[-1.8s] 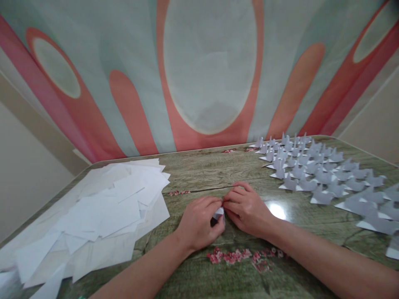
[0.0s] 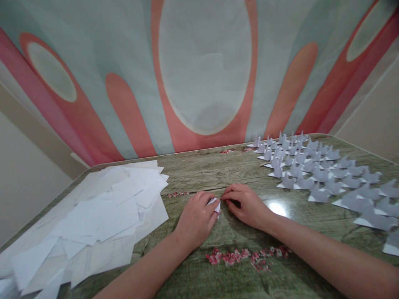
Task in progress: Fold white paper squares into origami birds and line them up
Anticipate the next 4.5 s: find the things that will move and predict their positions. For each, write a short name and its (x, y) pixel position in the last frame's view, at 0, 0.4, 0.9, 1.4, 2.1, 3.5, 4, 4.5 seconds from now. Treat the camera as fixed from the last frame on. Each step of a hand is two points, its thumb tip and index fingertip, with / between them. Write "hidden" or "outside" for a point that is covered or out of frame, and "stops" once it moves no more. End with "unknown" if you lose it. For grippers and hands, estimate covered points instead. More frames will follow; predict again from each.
left hand: (218, 212)/(222, 204) (227, 226)/(223, 206) (226, 231)/(224, 208) (224, 240)/(224, 214) (224, 252)/(220, 225) (215, 206)/(220, 196) (215, 205)/(219, 193) (215, 204)/(219, 192)
right hand: (229, 202)/(221, 203) (231, 203)/(219, 203) (230, 203)/(216, 203) (227, 205)/(219, 207) (225, 215)/(219, 209) (224, 201)/(217, 197) (223, 201)/(216, 196) (218, 199)/(213, 197)

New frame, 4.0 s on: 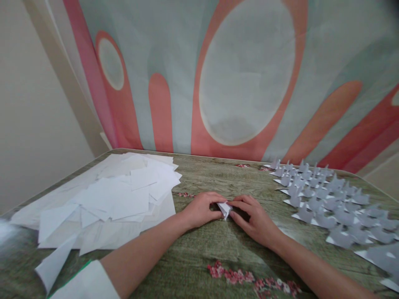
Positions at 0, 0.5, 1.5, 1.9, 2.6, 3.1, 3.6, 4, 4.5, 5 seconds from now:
folded white paper: (224, 209) (225, 209) (231, 212) (232, 212) (231, 212) stops
left hand: (225, 215)/(231, 204) (226, 213)/(231, 203) (226, 204)/(228, 208) (228, 207)/(230, 207) (230, 208)/(228, 207) (229, 209)/(227, 207) (229, 209)/(229, 207) (226, 208)/(229, 208) (226, 209)/(227, 211) (226, 209)/(224, 211)

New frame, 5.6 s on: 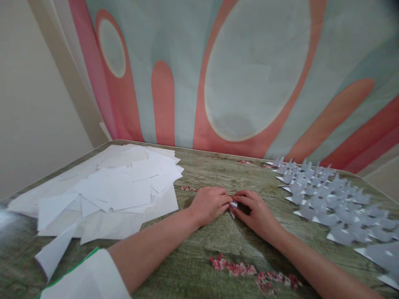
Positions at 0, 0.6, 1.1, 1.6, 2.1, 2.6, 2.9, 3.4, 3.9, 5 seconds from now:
left hand: (231, 206)/(232, 204) (230, 207)/(228, 206) (230, 210)/(232, 208) (230, 210)/(230, 209) (232, 213)/(230, 211) (233, 215)/(234, 212) (228, 224)/(237, 218) (227, 227)/(235, 215) (229, 228)/(238, 219) (229, 218)/(235, 209)
right hand: (233, 209)/(230, 203) (234, 211)/(230, 204) (246, 211)/(231, 206) (245, 209)/(229, 205) (244, 209)/(229, 206) (243, 208)/(229, 205) (242, 209)/(230, 205) (243, 207)/(230, 206) (242, 209)/(230, 206) (242, 213)/(231, 206)

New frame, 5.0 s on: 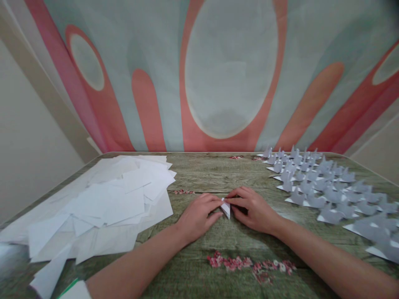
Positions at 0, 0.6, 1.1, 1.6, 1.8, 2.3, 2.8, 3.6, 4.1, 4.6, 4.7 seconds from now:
folded white paper: (226, 208) (225, 210) (225, 210) (226, 210) (226, 211) (225, 211) (225, 214) (226, 215) stops
left hand: (222, 216)/(228, 206) (221, 208)/(223, 209) (221, 208)/(220, 206) (226, 212)/(220, 207) (227, 213)/(220, 207) (230, 221)/(220, 207) (230, 222)/(221, 209) (230, 228)/(223, 210) (223, 213)/(221, 213) (222, 217)/(223, 217) (222, 218)/(223, 217)
right hand: (235, 209)/(223, 204) (231, 210)/(224, 207) (229, 208)/(226, 210) (229, 208)/(224, 209) (229, 208)/(224, 209) (229, 209)/(226, 210) (229, 212)/(221, 209) stops

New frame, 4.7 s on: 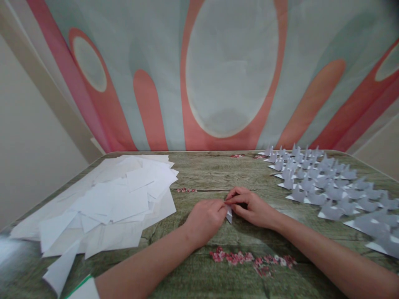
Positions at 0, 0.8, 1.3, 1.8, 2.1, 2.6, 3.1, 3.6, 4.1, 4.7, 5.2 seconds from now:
folded white paper: (229, 214) (227, 212) (227, 210) (228, 211) (225, 204) (225, 204) (225, 205) (224, 204) (224, 204) (223, 201) (223, 199)
left hand: (224, 214)/(225, 214) (217, 236)/(231, 220) (228, 250)/(241, 233) (228, 229)/(231, 216) (225, 223)/(226, 207) (224, 220)/(225, 204) (224, 220)/(228, 208) (223, 217)/(227, 211) (223, 216)/(226, 210) (223, 204)/(217, 204) (224, 205)/(220, 197)
right hand: (233, 207)/(224, 209) (227, 206)/(223, 207) (227, 206)/(223, 207) (230, 203)/(225, 204) (233, 200)/(229, 200) (231, 200)/(227, 201) (231, 205)/(219, 202) (232, 211)/(220, 203) (228, 204)/(222, 205) (227, 198)/(229, 203) (227, 197)/(229, 200)

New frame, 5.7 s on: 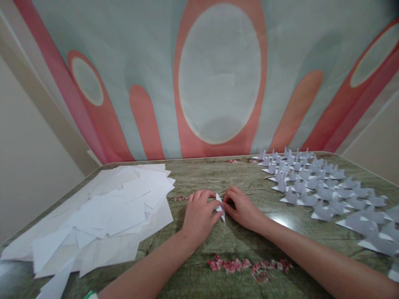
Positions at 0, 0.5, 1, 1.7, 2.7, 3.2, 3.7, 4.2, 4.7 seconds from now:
left hand: (222, 214)/(221, 206) (222, 214)/(221, 207) (221, 213)/(220, 209) (220, 214)/(219, 203) (216, 218)/(219, 210) (213, 209)/(217, 206) (215, 210)/(217, 211) (211, 212)/(217, 208) (212, 213)/(216, 209)
right hand: (224, 204)/(226, 206) (224, 204)/(222, 202) (225, 211)/(221, 209) (225, 216)/(218, 210) (225, 216)/(219, 210) (230, 222)/(218, 211) stops

